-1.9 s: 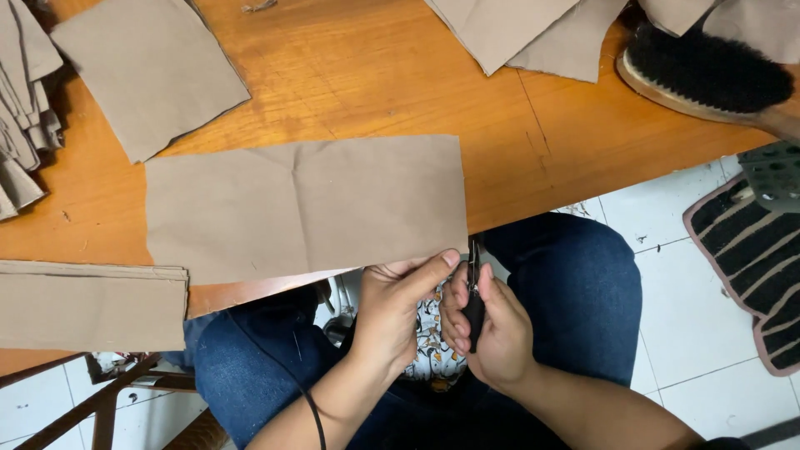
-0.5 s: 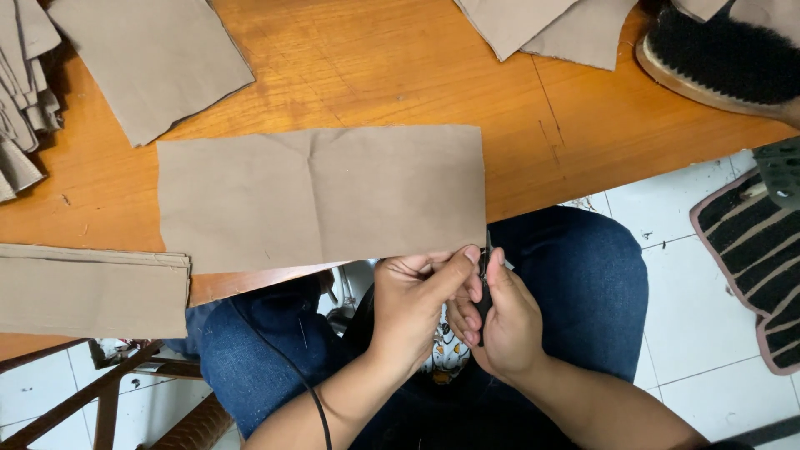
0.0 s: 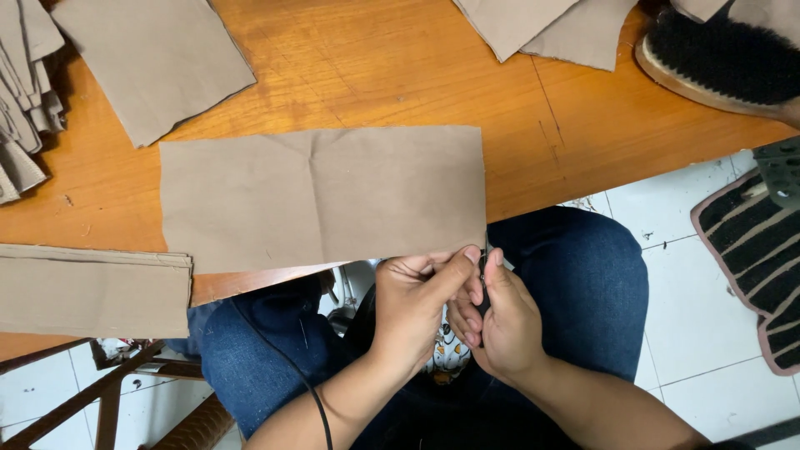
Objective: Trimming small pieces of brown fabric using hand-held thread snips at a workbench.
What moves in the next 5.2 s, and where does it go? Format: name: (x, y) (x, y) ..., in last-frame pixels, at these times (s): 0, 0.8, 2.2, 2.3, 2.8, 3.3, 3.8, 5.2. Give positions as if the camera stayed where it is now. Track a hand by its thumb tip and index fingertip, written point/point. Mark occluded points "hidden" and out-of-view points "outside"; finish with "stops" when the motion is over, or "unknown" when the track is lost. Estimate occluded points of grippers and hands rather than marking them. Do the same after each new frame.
long rectangular brown fabric piece: (319, 198) (323, 201) (326, 203) (326, 203) (327, 205) (326, 205) (324, 207) (334, 220)
black thread snips: (484, 283) (487, 283) (489, 279) (489, 278) (488, 279) (499, 282) (513, 268) (542, 280)
left hand: (477, 250)/(481, 291) (480, 254)/(479, 293) (474, 249)/(484, 290) (474, 248)/(482, 290) (475, 250)/(482, 294) (409, 249)/(412, 287) (443, 257)/(413, 305) (382, 276)/(370, 249)
right hand: (497, 252)/(474, 301) (501, 249)/(474, 297) (503, 245)/(475, 296) (502, 245)/(475, 296) (505, 244)/(477, 295) (524, 252)/(482, 290) (476, 263)/(479, 263) (515, 251)/(513, 230)

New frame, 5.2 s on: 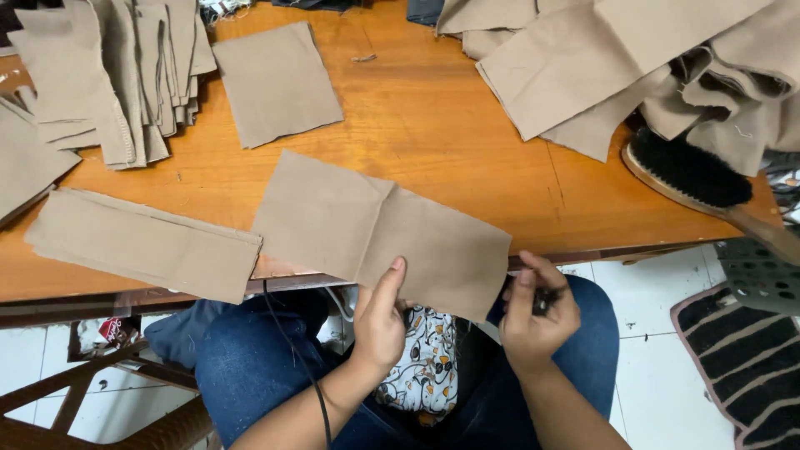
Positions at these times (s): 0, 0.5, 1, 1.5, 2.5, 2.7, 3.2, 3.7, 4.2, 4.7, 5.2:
long rectangular brown fabric piece: (376, 233) (372, 236) (391, 241) (406, 194) (388, 206) (386, 209) (382, 215) (390, 213) stops
black thread snips: (544, 299) (521, 316) (474, 308) (502, 296) (489, 314) (484, 320) (470, 339) (479, 347) stops
left hand: (406, 287)/(401, 261) (394, 263)/(394, 247) (387, 273)/(372, 227) (427, 187)/(403, 148) (452, 307)/(460, 291) (439, 313)/(467, 308) (448, 320)/(471, 353) (462, 307)/(471, 352) (465, 314)/(473, 355) (468, 312)/(472, 347) (469, 314)/(475, 348)
right hand: (525, 273)/(525, 257) (490, 292)/(522, 302) (455, 321)/(457, 296) (476, 293)/(477, 301) (505, 287)/(465, 320) (490, 298)/(470, 330) (475, 315)/(462, 349) (483, 323)/(466, 366) (484, 322)/(469, 370) stops

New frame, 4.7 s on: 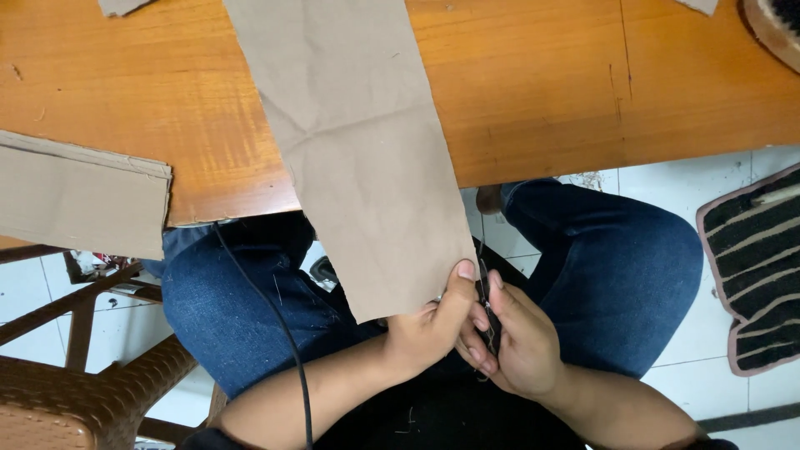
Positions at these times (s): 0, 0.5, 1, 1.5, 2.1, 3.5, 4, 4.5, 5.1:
right hand: (495, 273)/(478, 333) (492, 273)/(476, 331) (493, 271)/(475, 332) (493, 269)/(476, 321) (493, 267)/(478, 322) (495, 265)/(476, 325) (490, 257)/(474, 318) stops

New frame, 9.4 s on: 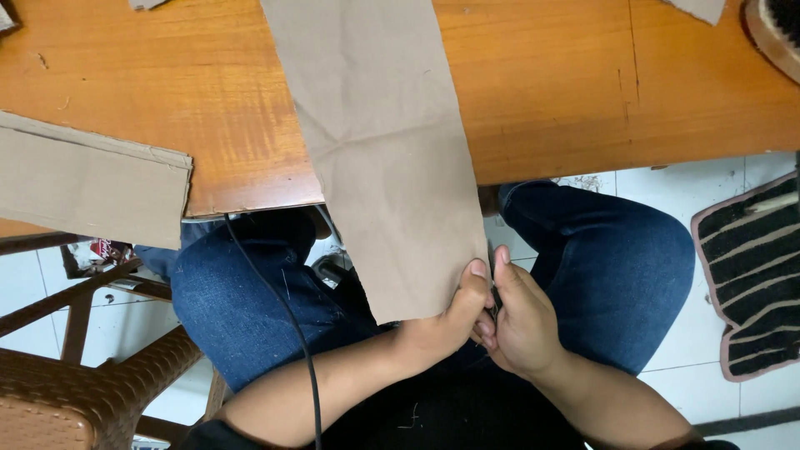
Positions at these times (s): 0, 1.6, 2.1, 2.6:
black thread snips: (495, 290) (500, 272) (493, 277) (496, 278)
right hand: (503, 250)/(488, 308) (510, 240)/(494, 300) (503, 233)/(481, 303) (506, 234)/(481, 299)

